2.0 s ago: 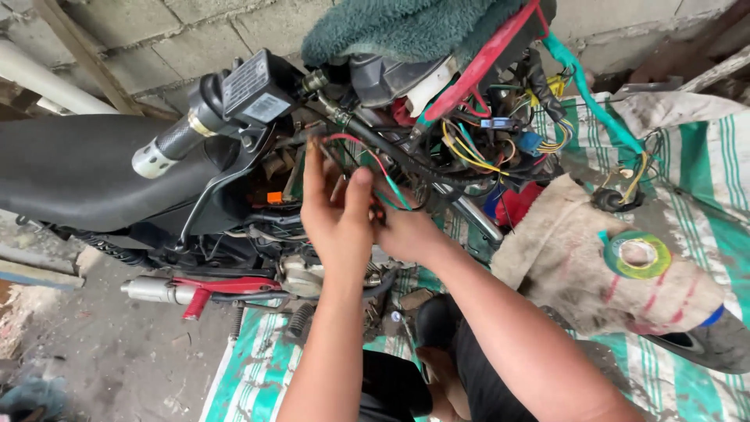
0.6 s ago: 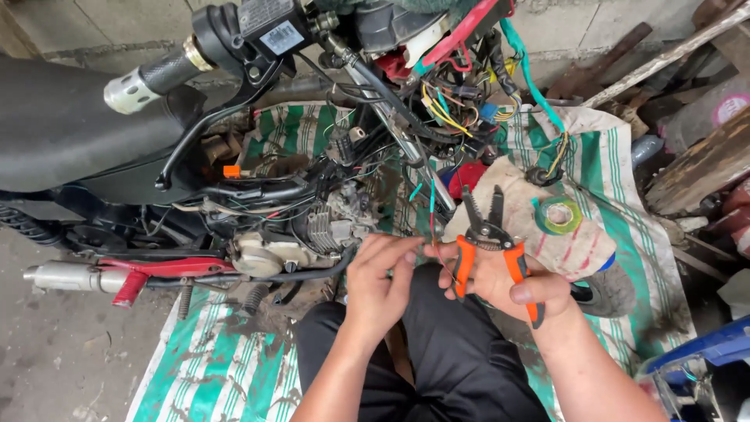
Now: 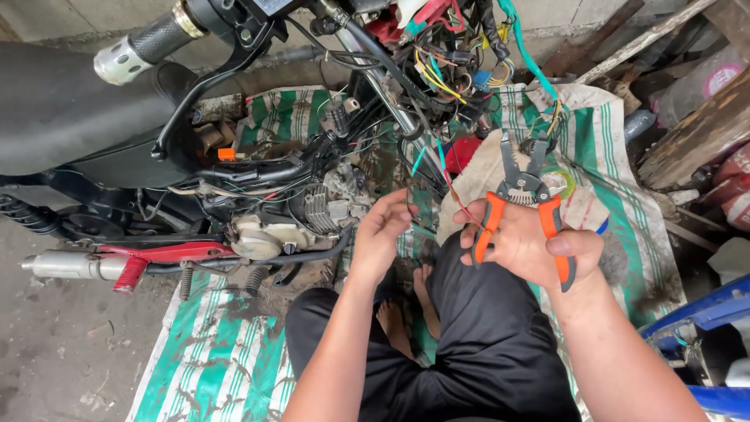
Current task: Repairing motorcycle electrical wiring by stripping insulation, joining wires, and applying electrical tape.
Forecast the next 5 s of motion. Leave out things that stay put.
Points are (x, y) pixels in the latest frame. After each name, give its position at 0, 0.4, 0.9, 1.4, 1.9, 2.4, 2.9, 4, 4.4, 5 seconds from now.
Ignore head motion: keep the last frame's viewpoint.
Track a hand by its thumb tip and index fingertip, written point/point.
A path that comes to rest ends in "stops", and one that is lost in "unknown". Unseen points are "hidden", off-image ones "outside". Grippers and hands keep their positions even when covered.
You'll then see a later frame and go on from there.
orange-handled wire stripper: (523, 197) (549, 214) (531, 230) (542, 229) (550, 242) (532, 253) (528, 286) (485, 311) stops
red and black wire pair with teal tape: (443, 176) (450, 181) (440, 186) (444, 184) (421, 192) (416, 192) (434, 189) (434, 185) (440, 178) (453, 168)
left hand: (404, 216)/(406, 193) (385, 227)/(389, 198) (389, 228)/(395, 209) (384, 221)/(396, 203) (375, 225)/(386, 208) (377, 225)/(389, 210) (431, 224)/(438, 215) (435, 249)/(416, 222) (421, 242)/(426, 237) (422, 222)/(429, 224)
right hand: (556, 257)/(470, 208) (577, 269)/(484, 215) (566, 278)/(477, 225) (570, 273)/(483, 221) (576, 281)/(498, 236) (549, 299)/(494, 252) (515, 330)/(500, 276) (428, 222)/(427, 224) (422, 224)/(422, 219) (424, 212)/(431, 203)

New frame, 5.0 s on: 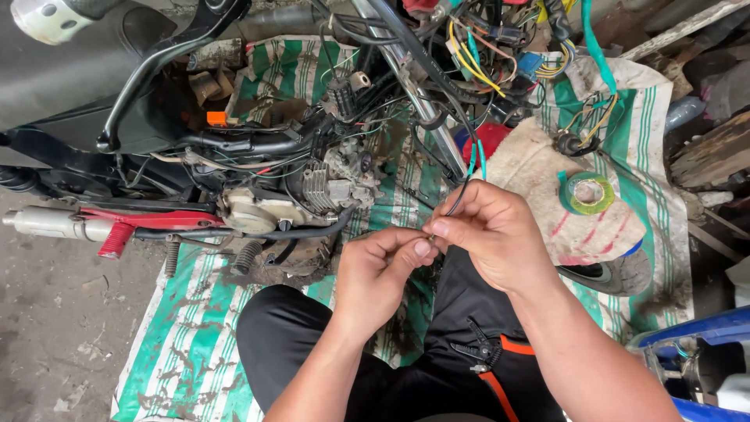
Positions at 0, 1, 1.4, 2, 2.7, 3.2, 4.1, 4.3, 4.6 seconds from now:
orange-handled wire stripper: (492, 356) (492, 356) (492, 356) (492, 356) (492, 356) (495, 359) (454, 317) (451, 312) (449, 312)
red and black wire pair with teal tape: (472, 176) (469, 181) (453, 182) (445, 176) (434, 177) (422, 164) (413, 186) stops
left hand: (426, 239)/(434, 241) (405, 229)/(424, 238) (434, 231)/(434, 215) (473, 229)/(481, 224) (418, 203)/(419, 200) (429, 186)/(421, 185) (392, 235)/(410, 230) (393, 243)/(415, 238) (392, 249)/(416, 242)
right hand: (430, 224)/(439, 213) (448, 221)/(444, 221) (463, 203)/(452, 211) (464, 207)/(465, 201) (437, 333)/(430, 318) (488, 417)/(511, 334) (489, 375)/(431, 344) (488, 366)/(431, 345) (487, 363)/(436, 346)

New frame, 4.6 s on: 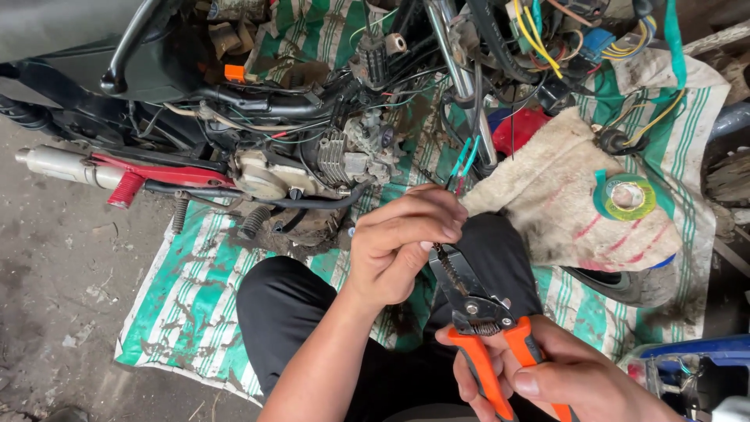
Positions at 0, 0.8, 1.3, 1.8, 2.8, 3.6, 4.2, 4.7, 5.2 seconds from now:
orange-handled wire stripper: (484, 319) (474, 321) (476, 318) (490, 302) (483, 297) (493, 300) (523, 316) (557, 306) (600, 273)
red and black wire pair with teal tape: (458, 175) (451, 171) (447, 171) (461, 171) (463, 169) (467, 166) (486, 162) (501, 151) (534, 159)
left hand: (427, 241)/(454, 236) (419, 243)/(449, 238) (420, 241)/(452, 238) (433, 252)/(444, 221) (521, 290)/(525, 308) (527, 313)/(539, 290) (488, 241)/(512, 241) (539, 224)/(539, 215) (548, 214)/(550, 204)
right hand: (515, 377)/(456, 348) (504, 371)/(437, 335) (504, 364)/(444, 339) (513, 345)/(450, 318) (496, 339)/(466, 246) (505, 346)/(477, 312) (546, 367)/(479, 353) (537, 342)/(529, 289) (555, 312)/(608, 249)

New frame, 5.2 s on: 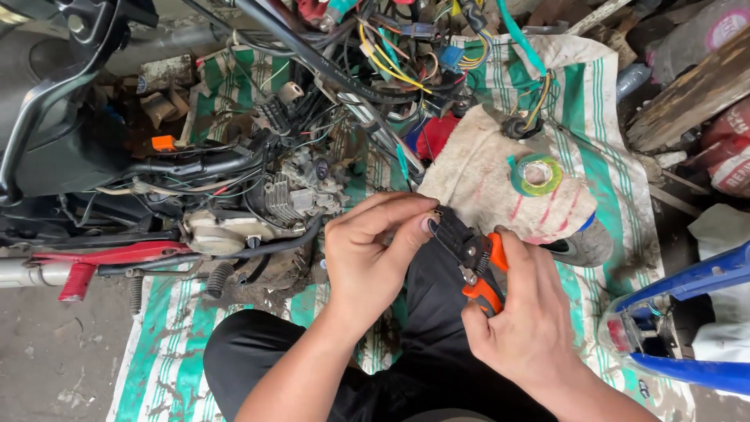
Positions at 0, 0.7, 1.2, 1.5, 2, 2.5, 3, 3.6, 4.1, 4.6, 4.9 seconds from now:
orange-handled wire stripper: (476, 260) (462, 268) (461, 269) (462, 269) (461, 270) (461, 268) (461, 269) (467, 285) (462, 282) (477, 282) (480, 289)
red and black wire pair with teal tape: (407, 173) (377, 191) (379, 192) (378, 193) (373, 196) (373, 195) (376, 196) (385, 200) (378, 201) stops
left hand: (432, 217)/(432, 208) (411, 231)/(416, 221) (410, 235)/(414, 225) (409, 235)/(414, 225) (408, 235)/(413, 227) (389, 249)/(373, 227) (408, 273)/(404, 258) (528, 301)/(514, 266) (506, 280)/(506, 260) (528, 325)/(493, 243) (433, 255)/(420, 223)
right hand: (479, 300)/(504, 232) (484, 298)/(501, 235) (488, 295)/(500, 234) (490, 292)/(499, 234) (492, 290)/(496, 237) (491, 286)/(493, 235) (483, 287)/(483, 243) (473, 294)/(480, 271) (478, 289)/(477, 261) (476, 313)/(473, 263) (486, 320)/(470, 296)

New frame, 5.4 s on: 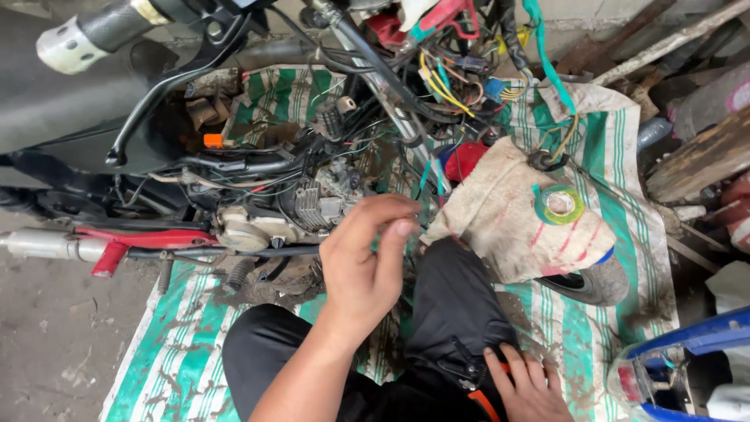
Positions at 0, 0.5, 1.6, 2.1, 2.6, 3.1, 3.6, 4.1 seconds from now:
orange-handled wire stripper: (471, 377) (488, 381) stops
red and black wire pair with teal tape: (431, 191) (394, 206) (387, 196) (395, 181) (409, 176) (399, 183) (388, 188) (386, 191)
left hand: (398, 217)/(409, 215) (354, 267)/(358, 263) (358, 237)/(362, 236) (353, 212)/(364, 218) (348, 202)/(373, 207) (351, 210)/(369, 218) (324, 214)/(357, 224) (346, 224)/(365, 241)
right hand: (467, 408)/(488, 346) (473, 242)/(459, 231) (362, 229)/(363, 232) (357, 196)/(355, 194) (369, 188)/(367, 188) (362, 192)/(363, 193) (353, 200)/(354, 205) (355, 201)/(353, 209)

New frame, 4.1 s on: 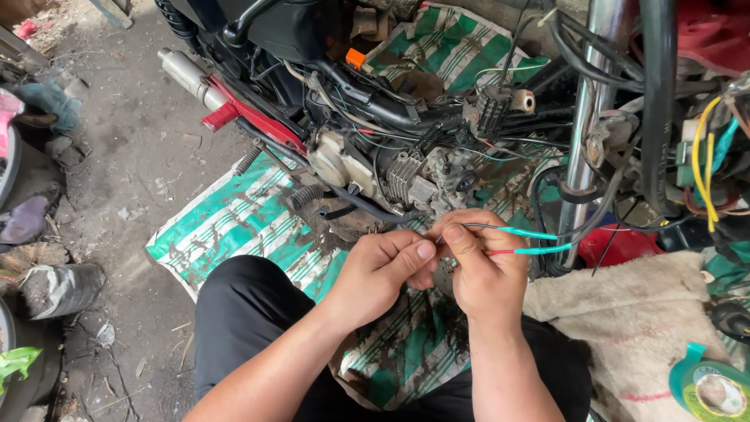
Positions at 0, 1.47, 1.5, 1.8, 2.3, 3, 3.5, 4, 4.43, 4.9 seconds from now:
red and black wire pair with teal tape: (502, 240) (527, 270) (525, 271) (524, 268) (521, 275) (538, 281) (534, 277) (524, 277) (528, 264) (521, 266)
left hand: (429, 241)/(437, 272) (429, 338)/(442, 317) (445, 341)/(453, 318) (474, 338)/(484, 355) (462, 320)/(483, 349) (452, 319)/(503, 358) (483, 336)/(493, 372) (473, 353)/(475, 395) (467, 279)/(494, 271) (463, 305)/(479, 283)
right hand: (455, 223)/(447, 228) (492, 305)/(490, 302) (491, 303)/(490, 302) (499, 296)/(496, 297) (492, 296)/(482, 297) (511, 303)/(503, 307) (497, 307)/(494, 312) (508, 295)/(502, 303) (496, 300)/(494, 296) (476, 315)/(480, 308)

